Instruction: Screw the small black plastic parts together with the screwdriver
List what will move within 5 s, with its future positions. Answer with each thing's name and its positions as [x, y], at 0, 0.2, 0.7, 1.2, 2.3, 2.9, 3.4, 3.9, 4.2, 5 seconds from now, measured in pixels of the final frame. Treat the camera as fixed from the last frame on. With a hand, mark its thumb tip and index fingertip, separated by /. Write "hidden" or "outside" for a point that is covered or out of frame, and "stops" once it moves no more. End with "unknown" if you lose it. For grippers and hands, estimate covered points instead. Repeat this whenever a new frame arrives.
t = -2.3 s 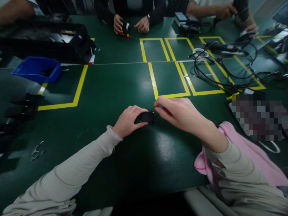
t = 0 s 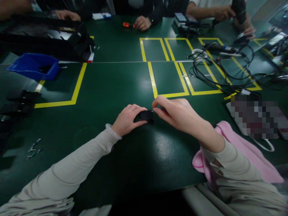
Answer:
small dark red screwdriver: [160, 108] [159, 107] [160, 108] [160, 106] [159, 108] [160, 109] [160, 110] [161, 107] [168, 107] [167, 104]
right hand: [154, 109]/[154, 108] [154, 109]/[154, 108] [155, 109]/[156, 110] [157, 108]/[155, 107] [154, 109]/[153, 108] [155, 110]/[154, 109] [150, 111]/[155, 112] [149, 109]/[155, 110] [158, 105]/[164, 108] [161, 99]/[166, 102]

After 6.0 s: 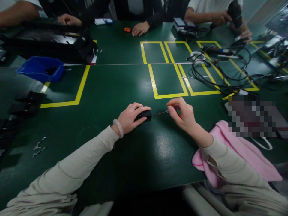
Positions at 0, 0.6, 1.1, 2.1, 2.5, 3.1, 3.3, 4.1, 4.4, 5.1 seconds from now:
small dark red screwdriver: [169, 111] [169, 111] [167, 107] [163, 108] stops
right hand: [168, 107]/[167, 107] [169, 106]/[167, 105] [165, 102]/[164, 103] [160, 106]/[161, 108] [160, 105]/[161, 107] [162, 105]/[158, 104] [161, 104]/[160, 106] [163, 106]/[159, 103] [160, 106]/[159, 107] [160, 105]/[160, 107]

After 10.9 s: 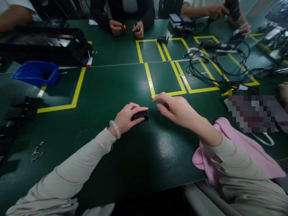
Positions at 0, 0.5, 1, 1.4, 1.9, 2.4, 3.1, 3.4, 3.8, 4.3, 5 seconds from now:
right hand: [158, 106]/[153, 103] [156, 107]/[156, 108] [157, 106]/[157, 108] [156, 107]/[156, 108] [158, 107]/[154, 104] [157, 108]/[155, 105] [157, 108]/[155, 107] [157, 107]/[154, 105] [157, 107]/[154, 106] [157, 106]/[154, 103] [157, 108]/[156, 108]

